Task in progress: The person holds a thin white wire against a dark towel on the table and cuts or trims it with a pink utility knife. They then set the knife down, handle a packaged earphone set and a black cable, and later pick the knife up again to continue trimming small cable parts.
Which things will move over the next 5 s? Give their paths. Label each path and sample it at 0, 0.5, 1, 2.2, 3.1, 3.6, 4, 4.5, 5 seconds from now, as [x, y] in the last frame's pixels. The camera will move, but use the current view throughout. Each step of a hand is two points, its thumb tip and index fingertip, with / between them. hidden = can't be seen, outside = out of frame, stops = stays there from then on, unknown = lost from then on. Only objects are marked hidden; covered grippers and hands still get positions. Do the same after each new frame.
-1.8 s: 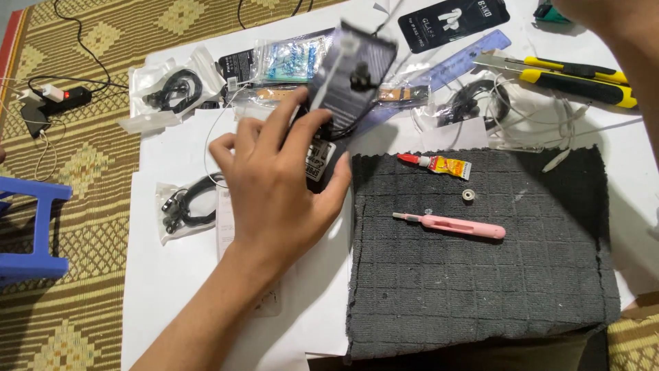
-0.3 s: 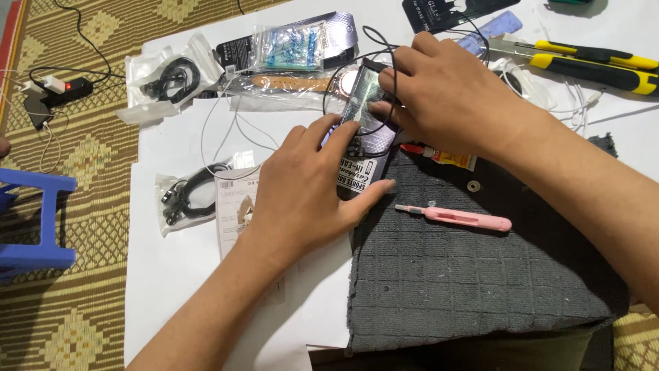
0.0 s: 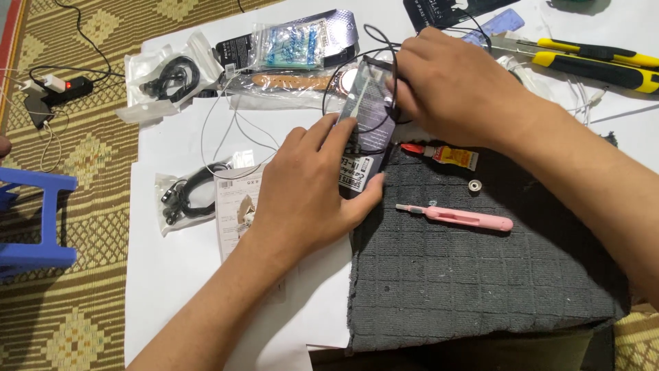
silver and dark blue earphone box: [366, 126] [320, 86] [370, 114] [324, 80] [303, 91] [299, 96] stops
black wired earphones: [381, 52] [482, 49] hidden [469, 56] [492, 77] [492, 73] stops
black cable with audio plug: [335, 88] [409, 77] [360, 54] [410, 78] stops
left hand: [374, 176]/[348, 119] [326, 130]/[290, 64] [359, 159]/[322, 67] [320, 126]/[282, 49] [364, 169]/[342, 155] [346, 160]/[334, 162] [342, 160]/[330, 157] [413, 181]/[410, 137] [439, 212]/[438, 142]
right hand: [397, 82]/[409, 77] [512, 58]/[532, 87] [391, 130]/[429, 114] [499, 58]/[507, 71] [498, 153]/[516, 123] [510, 115]/[546, 113] [517, 100]/[550, 109] [547, 138]/[533, 55] [503, 133]/[523, 57]

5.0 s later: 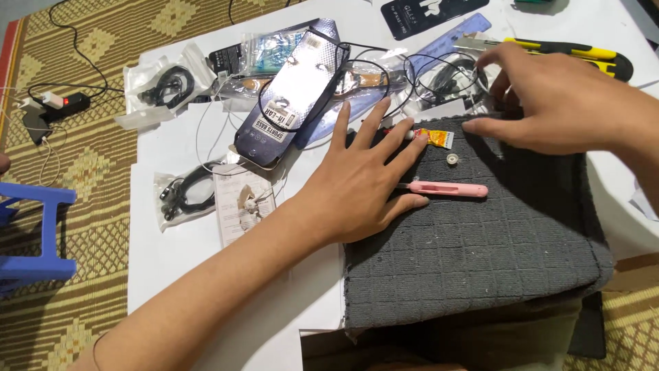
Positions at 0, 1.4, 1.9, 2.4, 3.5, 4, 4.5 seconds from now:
black wired earphones: [463, 74] [510, 99] [505, 117] [512, 125] [468, 42] stops
coiled white earphones: hidden [514, 94] [518, 106] [525, 88] [460, 34] stops
plastic bag with black earphones: [451, 81] [451, 81] [451, 81] [451, 81] [451, 81] [450, 81] outside
right hand: [479, 127]/[490, 61] [516, 133]/[524, 84] [522, 141]/[543, 139] [567, 84]/[570, 73] [514, 113]/[476, 58] [491, 82]/[485, 65] [505, 16]/outside

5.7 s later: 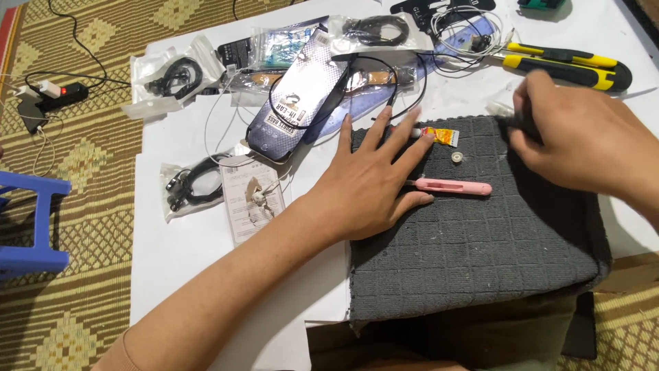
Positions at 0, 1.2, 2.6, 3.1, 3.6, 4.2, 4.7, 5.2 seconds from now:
black wired earphones: [474, 42] [474, 42] [474, 42] [474, 42] [474, 42] [455, 63] [457, 55] [439, 65]
coiled white earphones: [465, 37] [465, 37] [465, 37] [465, 37] [465, 37] [465, 37] [446, 28] [463, 17]
dark gray towel: [477, 216] [477, 216] [492, 218] [493, 217] [490, 218] [486, 214] stops
small clear spray bottle: [501, 109] [494, 79] [485, 128] stops
left hand: [432, 193]/[428, 133] [358, 156]/[372, 132] [394, 193]/[395, 175] [400, 193]/[397, 174] [399, 182]/[391, 177] [389, 174]/[381, 173] stops
right hand: [526, 133]/[536, 109] [514, 88]/[527, 92] [514, 147]/[506, 120] [461, 199]/[457, 163] [473, 184]/[473, 161] [440, 19]/[477, 20] [463, 8]/[481, 2] [447, 78]/[441, 53]

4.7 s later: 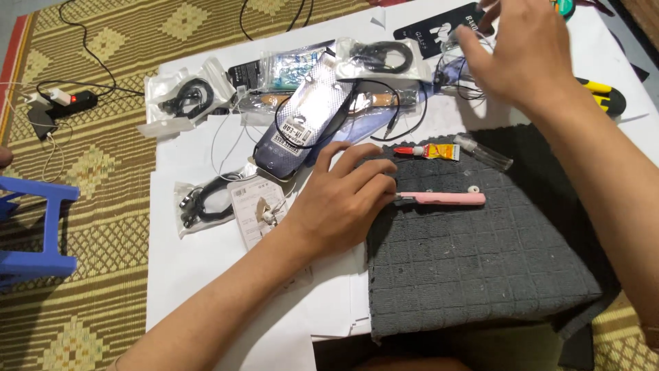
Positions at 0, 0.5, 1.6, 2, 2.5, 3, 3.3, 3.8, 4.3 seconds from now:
black wired earphones: [458, 74] [442, 84] [456, 147] [415, 191] [406, 139] [341, 147] [402, 150] [421, 178] [431, 197]
coiled white earphones: [453, 57] [467, 47] [487, 101] stops
left hand: [394, 191]/[388, 188] [392, 192]/[387, 188] [395, 195]/[389, 187] [420, 213]/[410, 174] [381, 174]/[386, 164] [324, 133]/[335, 139] [337, 142]/[348, 167] [387, 162]/[360, 189] [403, 189]/[360, 176]
right hand: [465, 30]/[482, 26] [449, 96]/[443, 72] [461, 157]/[469, 143] [427, 206]/[424, 185] [441, 172]/[458, 93] [547, 80]/[570, 76] [576, 57]/[562, 39] [639, 65]/[624, 42] [587, 104]/[609, 90]

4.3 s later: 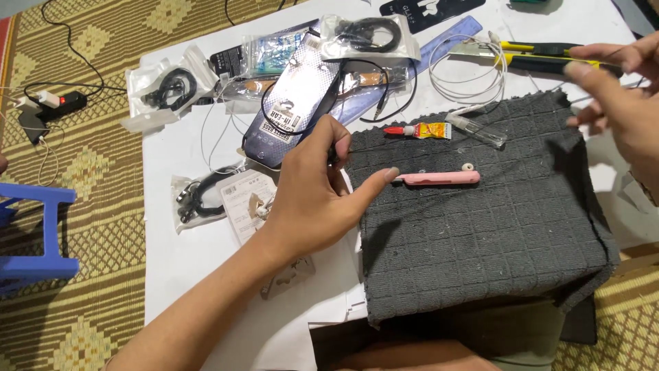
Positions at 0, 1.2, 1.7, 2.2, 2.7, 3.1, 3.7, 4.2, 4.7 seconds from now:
black wired earphones: [422, 180] [434, 212] [443, 215] [446, 213] [446, 215] [441, 216] [447, 214] [448, 216] [430, 218]
pink utility knife: [433, 178] [433, 178] [433, 178] [433, 178] [433, 178] [433, 175] [489, 124] stops
small clear spray bottle: [476, 130] [480, 124] [491, 102] [497, 109] [545, 16] [465, 155] [517, 129] [532, 105] [478, 186]
small white ear tip: [467, 167] [467, 167] [467, 167] [467, 167] [467, 167] [468, 164] [469, 160] [459, 127] [448, 90]
yellow and black box cutter: [546, 64] [546, 64] [546, 64] [546, 64] [524, 65] [554, 67] stops
left hand: [391, 174]/[346, 162] [392, 190]/[398, 158] [407, 207]/[403, 190] [408, 210]/[403, 194] [409, 210]/[404, 195] [408, 220]/[401, 199] [410, 217]/[399, 199] [408, 219]/[400, 196] [421, 219]/[418, 197]
right hand: [581, 74]/[603, 57] [476, 133]/[499, 117] [490, 113]/[492, 103] [470, 150]/[493, 118] [519, 60]/[524, 32] [460, 190]/[463, 168] [478, 164]/[497, 145] [473, 132]/[492, 98] [447, 217]/[457, 194]

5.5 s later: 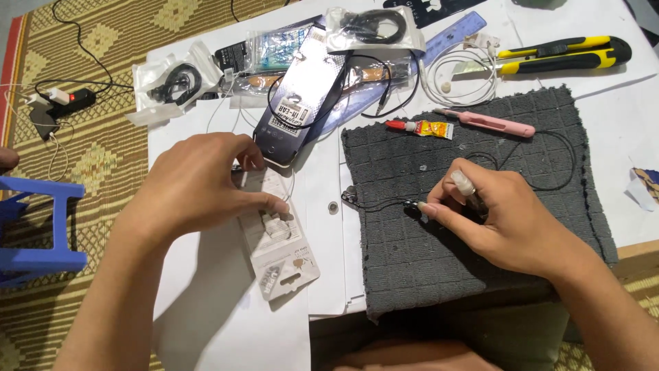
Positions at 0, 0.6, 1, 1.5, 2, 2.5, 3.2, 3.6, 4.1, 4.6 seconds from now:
black wired earphones: [414, 207] [412, 207] [414, 207] [435, 182] [429, 184] [432, 190] stops
small clear spray bottle: [466, 190] [462, 188] [465, 186] [514, 181] [486, 185] [481, 181] [496, 187] [489, 183] [490, 186] [498, 186]
white earphone blister pack: [274, 237] [336, 54] stops
left hand: [286, 221]/[254, 175] [273, 57]/[277, 70] [261, 27]/[250, 13] [430, 197]/[425, 163] [419, 189]/[423, 170] [423, 192]/[422, 178] [424, 193]/[422, 179] [422, 195]/[426, 177] [421, 193]/[425, 175] [420, 189]/[421, 174]
right hand: [429, 213]/[442, 210] [428, 211]/[438, 209] [429, 210]/[441, 209] [447, 203]/[490, 206] [464, 194]/[470, 205] [464, 185]/[458, 189] [472, 175]/[476, 168] [469, 179]/[471, 168] [461, 181]/[474, 174] [475, 171]/[488, 173]

